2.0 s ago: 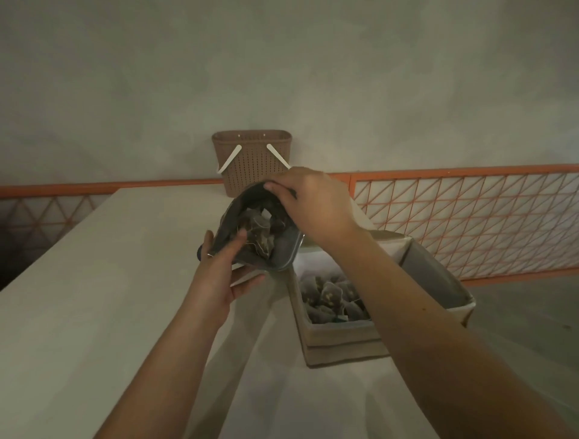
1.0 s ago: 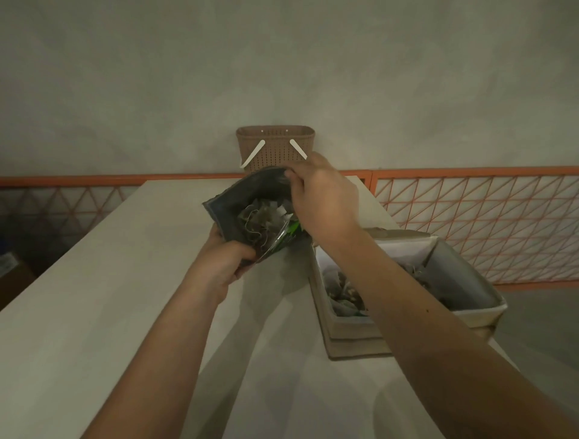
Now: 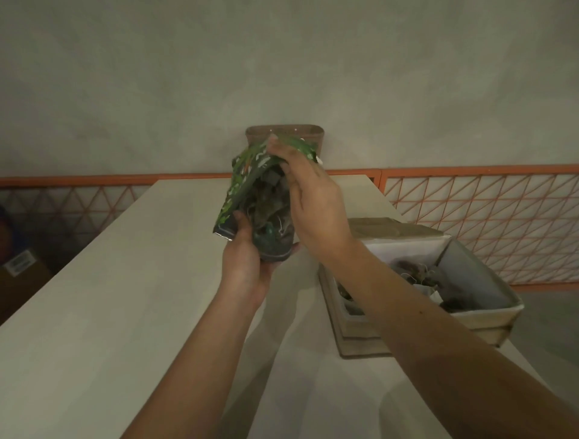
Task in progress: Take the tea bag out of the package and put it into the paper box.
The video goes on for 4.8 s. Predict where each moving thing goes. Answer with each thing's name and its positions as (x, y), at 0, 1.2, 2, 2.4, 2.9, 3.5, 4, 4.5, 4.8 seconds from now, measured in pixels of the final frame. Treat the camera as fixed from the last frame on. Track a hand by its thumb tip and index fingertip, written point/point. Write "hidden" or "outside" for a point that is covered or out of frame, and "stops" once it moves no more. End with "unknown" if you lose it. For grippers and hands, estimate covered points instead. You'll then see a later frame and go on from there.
green foil tea pouch: (264, 197) (269, 234) (289, 231) (285, 231) (278, 223) (298, 227) (301, 225) (288, 225) (293, 218)
pyramid tea bag: hidden (287, 255) (388, 242) hidden hidden hidden hidden hidden hidden
pyramid tea bag: hidden hidden hidden hidden (283, 238) (381, 192) hidden hidden hidden
left hand: (242, 209)/(261, 203) (271, 239)/(287, 236) (282, 232)/(288, 229) (279, 232)/(288, 226) (264, 228)/(285, 226) (299, 266)/(296, 235) (304, 267)/(298, 233) (304, 272)/(294, 231) (301, 276)/(293, 236)
right hand: (293, 170)/(277, 146) (272, 269)/(282, 249) (378, 243)/(382, 234) (342, 229)/(342, 223) (277, 236)/(280, 226) (381, 194)/(391, 181) (368, 276)/(366, 262) (311, 228)/(299, 223) (283, 245)/(270, 219)

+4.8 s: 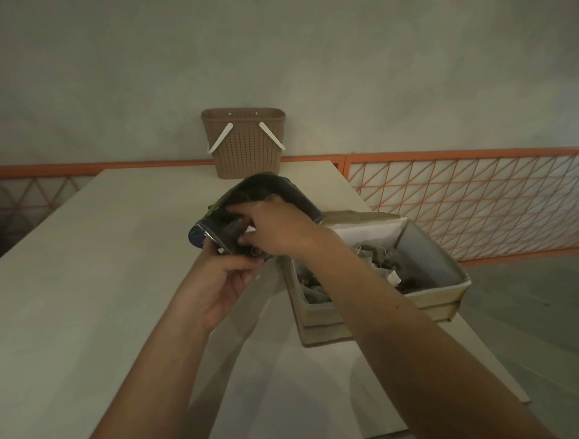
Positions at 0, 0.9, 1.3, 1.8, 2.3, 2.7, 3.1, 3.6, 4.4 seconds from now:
green foil tea pouch: (249, 206) (257, 215) (259, 210) (259, 210) (260, 210) (248, 208) (248, 211) (258, 208) (245, 215)
pyramid tea bag: (242, 228) (372, 195) (422, 189) hidden hidden hidden hidden hidden hidden
pyramid tea bag: hidden hidden hidden hidden hidden hidden (263, 219) (330, 225) hidden
left hand: (259, 267)/(251, 225) (261, 262)/(251, 220) (264, 259)/(256, 216) (263, 258)/(255, 214) (264, 258)/(252, 214) (264, 259)/(251, 215) (260, 259)/(250, 217) (263, 255)/(249, 212) (214, 238)/(181, 195)
right hand: (240, 235)/(225, 208) (367, 200)/(366, 181) (417, 188)/(416, 178) (372, 253)/(362, 234) (338, 217)/(330, 212) (261, 218)/(247, 189) (267, 221)/(265, 216) (317, 250)/(327, 233) (275, 159)/(264, 151)

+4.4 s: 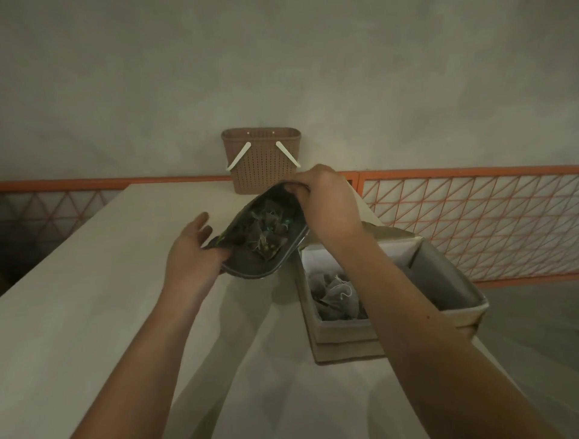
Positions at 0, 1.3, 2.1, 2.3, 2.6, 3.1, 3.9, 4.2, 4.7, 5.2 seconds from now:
green foil tea pouch: (262, 231) (236, 212) (246, 211) (247, 216) (255, 226) (259, 227) (269, 226) (274, 229) (284, 225) (284, 223)
pyramid tea bag: hidden hidden hidden hidden hidden hidden hidden (286, 232) (369, 195) hidden
left hand: (232, 253)/(202, 211) (222, 225)/(214, 207) (219, 222)/(219, 211) (222, 228)/(222, 218) (234, 235)/(237, 227) (229, 174)/(243, 136) (275, 169)/(264, 158) (284, 181)/(279, 164) (291, 166)/(284, 157) (290, 164)/(282, 157)
right hand: (292, 179)/(281, 171) (253, 151)/(251, 119) (260, 159)/(256, 122) (260, 168)/(254, 134) (264, 171)/(260, 149) (260, 181)/(257, 166) (268, 255)/(282, 231) (294, 233)/(299, 236) (375, 195)/(382, 199) (311, 246)/(322, 243)

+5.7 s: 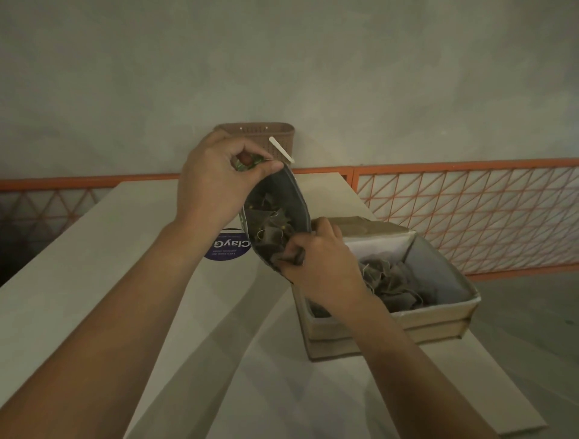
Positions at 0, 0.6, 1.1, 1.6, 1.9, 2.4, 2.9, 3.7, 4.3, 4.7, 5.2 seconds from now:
green foil tea pouch: (275, 217) (278, 218) (279, 208) (280, 207) (282, 215) (285, 214) (284, 215) (281, 207) (283, 215) (284, 216) (285, 203)
pyramid tea bag: (285, 257) (401, 253) hidden hidden hidden hidden hidden hidden hidden hidden hidden
pyramid tea bag: hidden hidden hidden hidden (323, 198) (389, 253) hidden hidden hidden hidden hidden
left hand: (282, 160)/(272, 150) (286, 156)/(277, 147) (290, 161)/(282, 149) (293, 159)/(284, 147) (294, 151)/(284, 142) (296, 152)/(287, 142) (295, 152)/(285, 143) (290, 159)/(282, 147) (291, 154)/(283, 143) (294, 154)/(285, 143) (296, 156)/(286, 146)
right hand: (278, 258)/(287, 254) (382, 255)/(395, 249) (276, 245)/(264, 231) (276, 237)/(271, 222) (340, 197)/(329, 190) (381, 242)/(373, 234) (359, 265)/(367, 263) (259, 233)/(261, 228) (378, 192)/(381, 195) (350, 243)/(353, 240) (259, 222)/(254, 208)

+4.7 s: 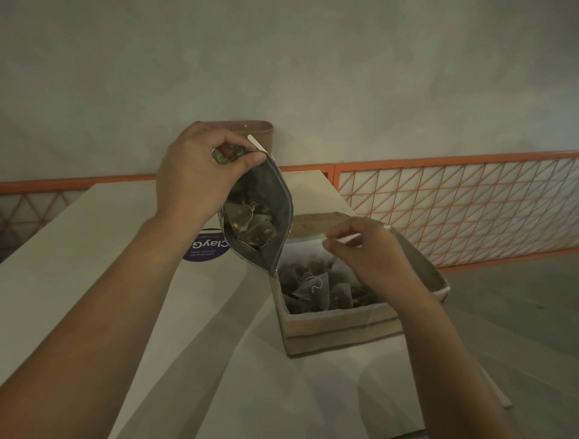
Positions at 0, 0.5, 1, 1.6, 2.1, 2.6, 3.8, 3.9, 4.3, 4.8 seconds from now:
green foil tea pouch: (257, 214) (257, 201) (249, 211) (256, 215) (256, 203) (253, 207) (252, 211) (249, 203) (255, 201) (253, 207)
right hand: (325, 239)/(327, 236) (234, 221)/(229, 207) (253, 211)/(261, 204) (287, 229)/(284, 219) (257, 245)/(255, 225) (280, 223)/(265, 204) (281, 213)/(282, 212) (249, 226)/(243, 219) (249, 233)/(244, 226) (274, 213)/(284, 205)

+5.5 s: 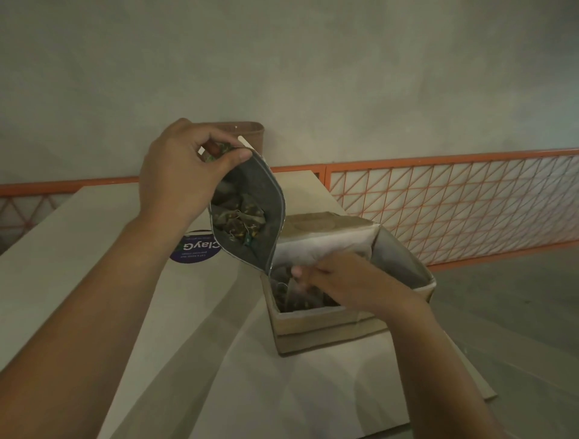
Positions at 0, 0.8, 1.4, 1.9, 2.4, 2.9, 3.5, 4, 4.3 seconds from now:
green foil tea pouch: (247, 210) (213, 181) (212, 207) (208, 191) (221, 209) (215, 211) (220, 206) (218, 204) (216, 209)
left hand: (250, 147)/(241, 137) (211, 214)/(187, 190) (201, 226)/(205, 219) (191, 210)/(198, 202) (201, 223)/(210, 216) (199, 224)/(215, 218) (223, 229)/(226, 220) (148, 219)/(221, 207) (179, 203)/(234, 201)
right hand: (294, 268)/(309, 291) (240, 140)/(232, 117) (218, 145)/(210, 120) (217, 142)/(210, 104) (224, 161)/(214, 129) (226, 157)/(218, 124) (233, 157)/(223, 124) (234, 141)/(227, 106) (226, 145)/(219, 106)

